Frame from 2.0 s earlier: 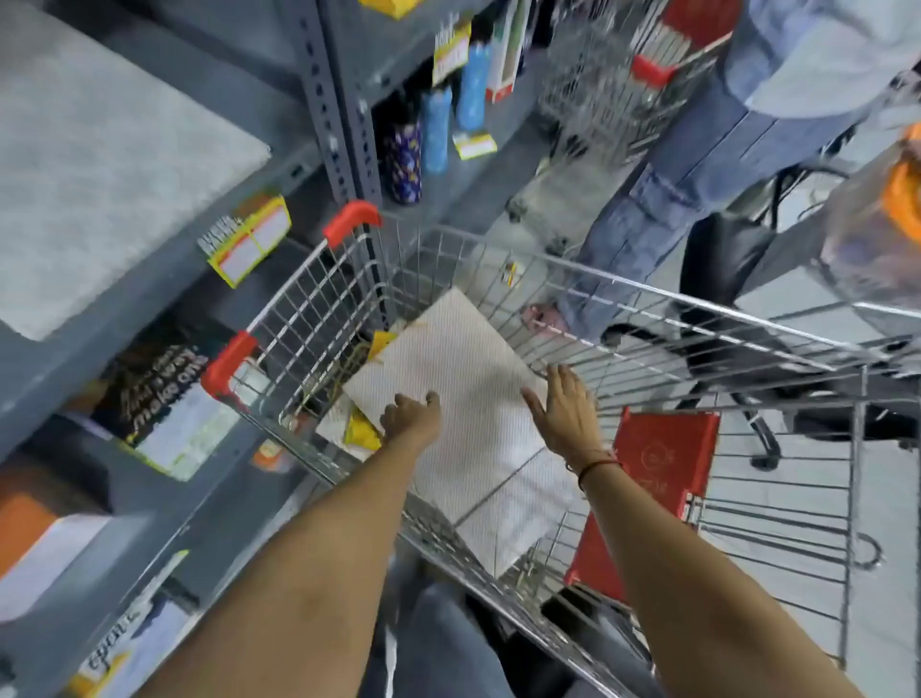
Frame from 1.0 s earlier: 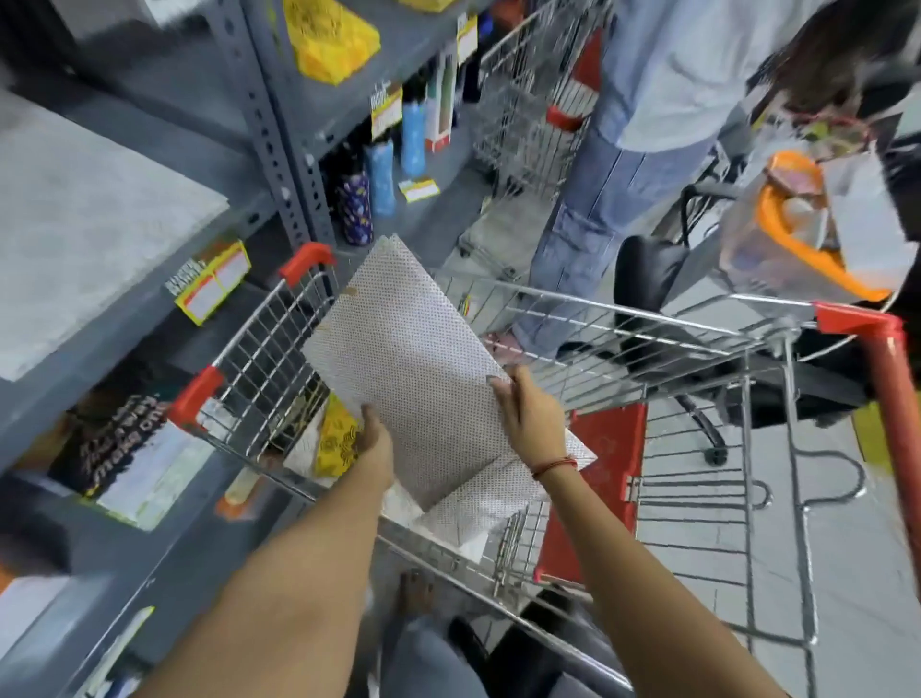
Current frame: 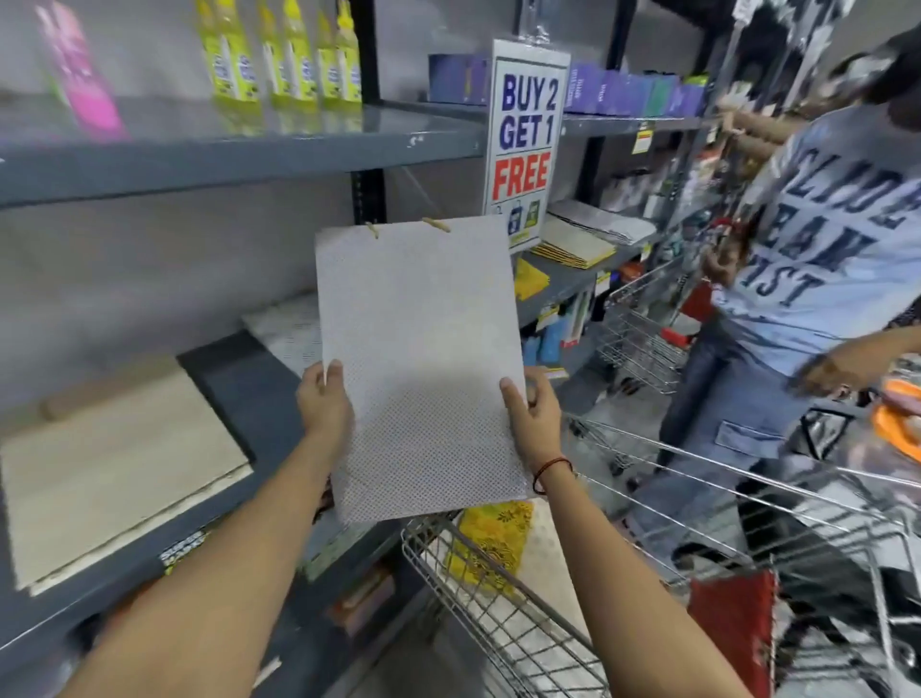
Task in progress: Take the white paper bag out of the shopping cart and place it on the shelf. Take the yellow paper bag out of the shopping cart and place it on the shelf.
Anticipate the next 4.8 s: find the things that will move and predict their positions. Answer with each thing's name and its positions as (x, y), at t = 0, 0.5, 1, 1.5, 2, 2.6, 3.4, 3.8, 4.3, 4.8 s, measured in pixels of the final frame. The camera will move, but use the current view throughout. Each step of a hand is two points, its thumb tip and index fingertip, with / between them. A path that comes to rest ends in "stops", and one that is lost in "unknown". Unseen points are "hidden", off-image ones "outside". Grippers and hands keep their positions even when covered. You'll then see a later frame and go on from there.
white dotted paper bag: (423, 368) (359, 361) (348, 341) stops
yellow floral paper bag: (492, 541) (492, 541) (492, 541) (492, 541) (492, 541) (499, 527) (531, 453) (432, 376) (4, 435) outside
left hand: (333, 361)/(343, 365) (297, 358)/(300, 367) (370, 411)/(329, 389) (364, 409)/(335, 395) (401, 404)/(386, 377) (488, 525)/(462, 506) (497, 450)/(494, 460) (390, 375)/(388, 374) outside outside
right hand: (503, 381)/(509, 375) (437, 364)/(450, 349) (419, 343)/(436, 336) (424, 338)/(440, 340) (475, 368)/(482, 366) (519, 551)/(527, 560) (553, 483)/(555, 481) (462, 407)/(466, 402) (90, 441)/(88, 426) outside

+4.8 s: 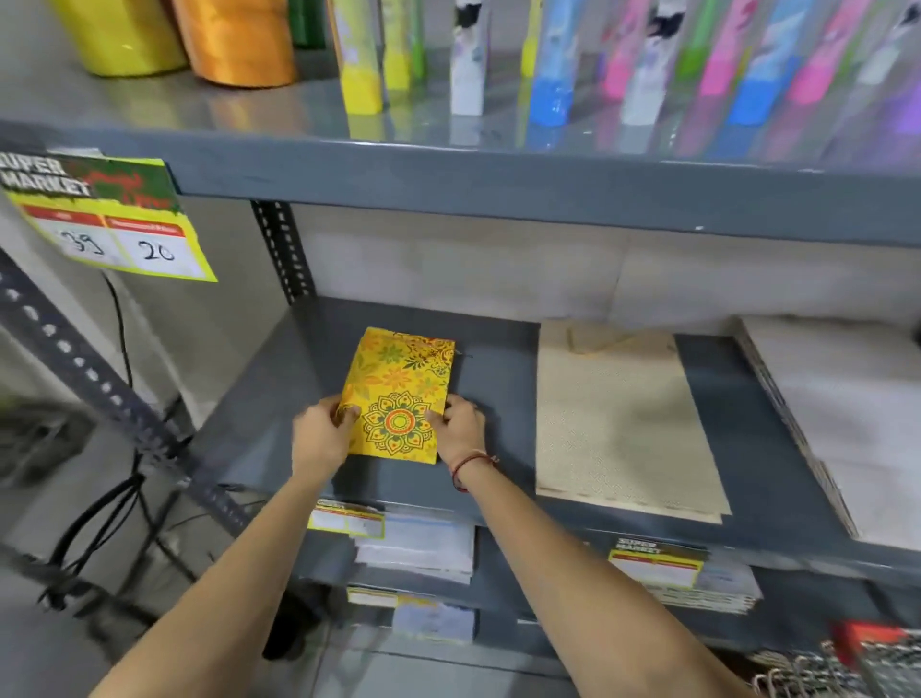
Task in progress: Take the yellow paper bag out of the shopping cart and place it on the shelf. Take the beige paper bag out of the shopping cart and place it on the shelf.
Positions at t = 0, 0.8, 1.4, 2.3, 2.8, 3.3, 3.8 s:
left hand: (357, 407)/(350, 414) (595, 399)/(591, 382) outside outside outside outside outside
right hand: (425, 410)/(435, 415) (674, 414)/(673, 409) outside outside outside outside outside

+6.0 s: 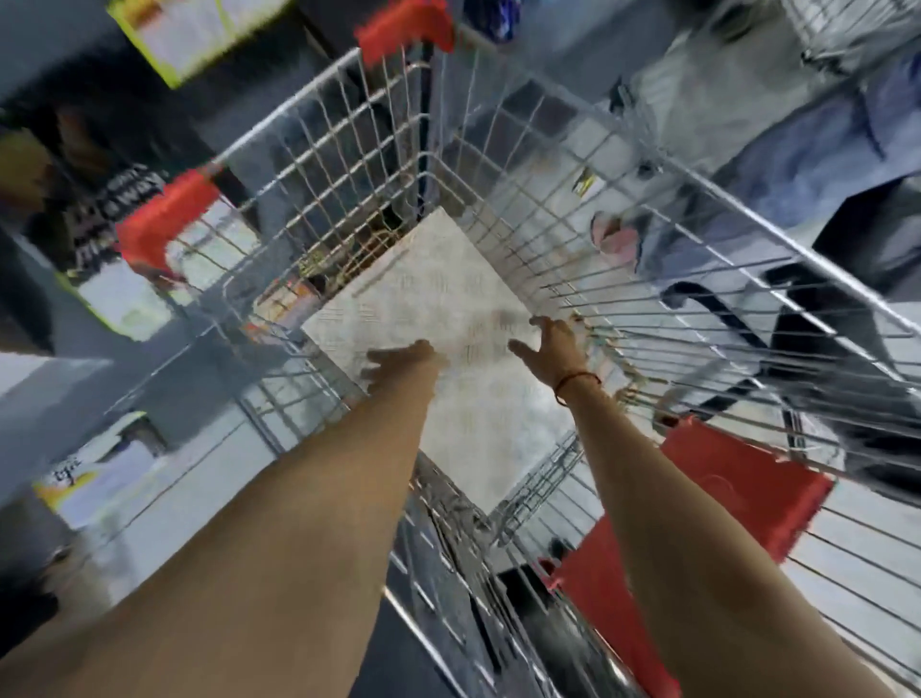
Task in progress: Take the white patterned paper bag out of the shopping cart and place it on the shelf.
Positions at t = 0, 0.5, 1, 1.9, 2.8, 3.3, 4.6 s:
white paper bag with gold lattice pattern: (453, 353) (455, 342) (524, 237) (7, 44) outside outside outside
right hand: (510, 343)/(533, 324) (523, 314)/(541, 311) (721, 340)/(701, 376) (507, 20)/(539, 205) outside outside outside

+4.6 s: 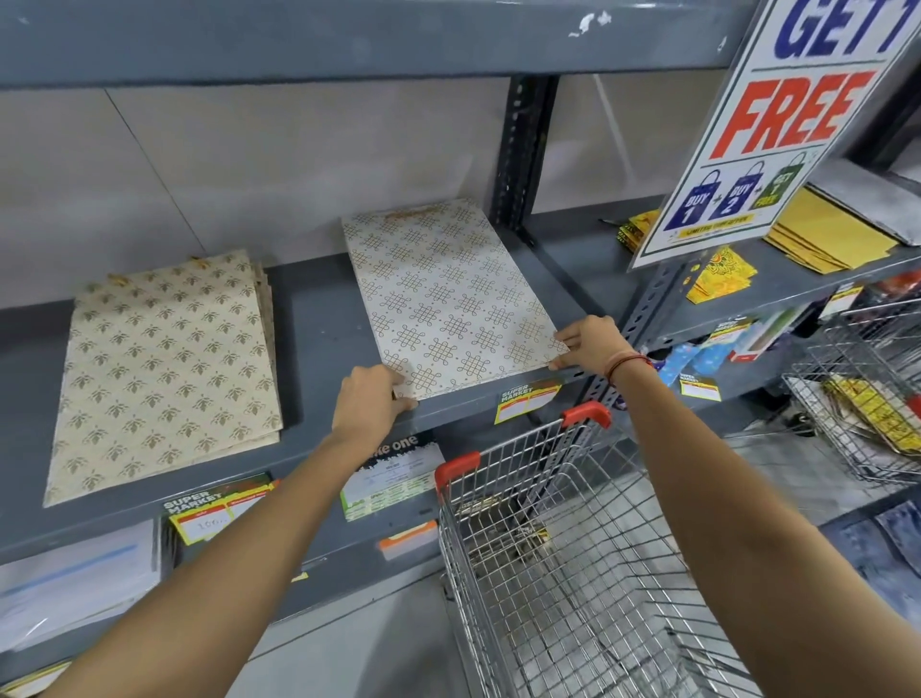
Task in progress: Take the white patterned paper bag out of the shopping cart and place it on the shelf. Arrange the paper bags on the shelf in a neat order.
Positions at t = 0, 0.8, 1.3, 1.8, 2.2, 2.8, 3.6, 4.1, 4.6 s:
beige patterned paper bag: (164, 371) (119, 381) (111, 385) (132, 375) (144, 371) (155, 370) (173, 365) stops
white paper bag with gold lattice pattern: (449, 298) (478, 283) stops
left hand: (415, 402)/(396, 374) (157, 414)/(141, 387) (98, 507)/(72, 462) (83, 499)/(64, 448) (80, 498)/(64, 449) (76, 503)/(67, 458) outside outside outside
right hand: (547, 372)/(559, 342) (307, 385)/(312, 365) (205, 441)/(265, 392) (242, 451)/(273, 401) (241, 453)/(274, 414) (242, 457)/(274, 421) outside outside outside

